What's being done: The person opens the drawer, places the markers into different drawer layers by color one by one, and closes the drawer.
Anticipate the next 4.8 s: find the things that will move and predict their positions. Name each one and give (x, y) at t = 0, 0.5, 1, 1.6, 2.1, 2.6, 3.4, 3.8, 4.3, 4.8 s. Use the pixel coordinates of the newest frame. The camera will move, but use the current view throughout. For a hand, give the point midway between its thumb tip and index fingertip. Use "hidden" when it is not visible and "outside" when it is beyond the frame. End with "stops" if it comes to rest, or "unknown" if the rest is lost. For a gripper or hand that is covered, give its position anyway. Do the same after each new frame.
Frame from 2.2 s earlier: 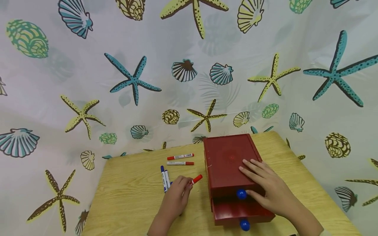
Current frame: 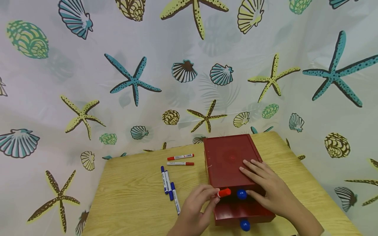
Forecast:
red-capped white marker: (217, 195) (227, 203) (234, 207) (233, 209) hidden hidden hidden hidden hidden hidden
left hand: (220, 192) (229, 201) (235, 205) (234, 206) (234, 206) (231, 205) (213, 201) (207, 195) (201, 190) (198, 185)

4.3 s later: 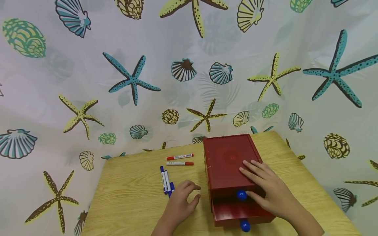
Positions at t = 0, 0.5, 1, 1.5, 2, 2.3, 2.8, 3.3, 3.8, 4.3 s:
left hand: (201, 190) (198, 185) (195, 181) (193, 172) (192, 168) (192, 167) (190, 164) (189, 160) stops

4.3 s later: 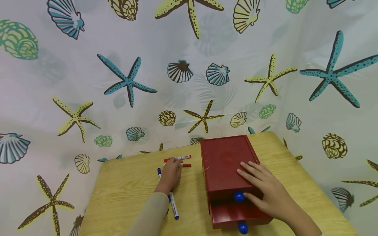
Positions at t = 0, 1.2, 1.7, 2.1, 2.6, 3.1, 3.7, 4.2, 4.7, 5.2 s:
red-capped white marker: (179, 165) (181, 167) (180, 161) (181, 162) (182, 167) (183, 174) (187, 182) (190, 186) (200, 201) (209, 208)
left hand: (185, 162) (186, 163) (185, 158) (185, 159) (186, 163) (188, 170) (191, 177) (195, 182) (206, 196) (214, 203)

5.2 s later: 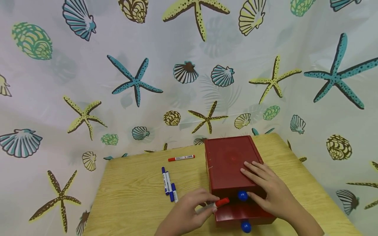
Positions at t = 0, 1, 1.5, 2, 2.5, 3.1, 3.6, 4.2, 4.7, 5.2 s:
red-capped white marker: (213, 206) (227, 212) (235, 213) (238, 214) (237, 213) (234, 212) hidden hidden hidden hidden
left hand: (218, 201) (233, 208) (239, 211) (241, 212) (241, 210) (240, 208) (238, 208) (228, 206) (214, 195) (208, 190)

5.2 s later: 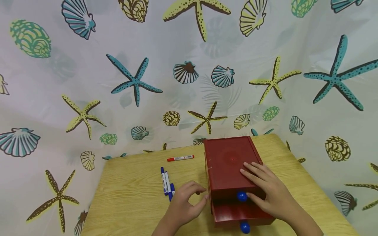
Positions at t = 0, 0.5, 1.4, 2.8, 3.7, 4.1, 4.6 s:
left hand: (208, 191) (206, 185) (200, 171) (190, 160) (187, 158) stops

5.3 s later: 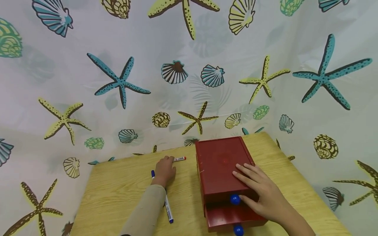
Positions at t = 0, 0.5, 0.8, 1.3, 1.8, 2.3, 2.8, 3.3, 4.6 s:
red-capped white marker: (174, 160) (175, 162) (174, 165) (174, 167) (172, 165) (172, 171) (176, 172) (180, 173) (182, 174)
left hand: (177, 160) (176, 162) (175, 164) (175, 166) (173, 164) (174, 168) (178, 170) (181, 171) (184, 173)

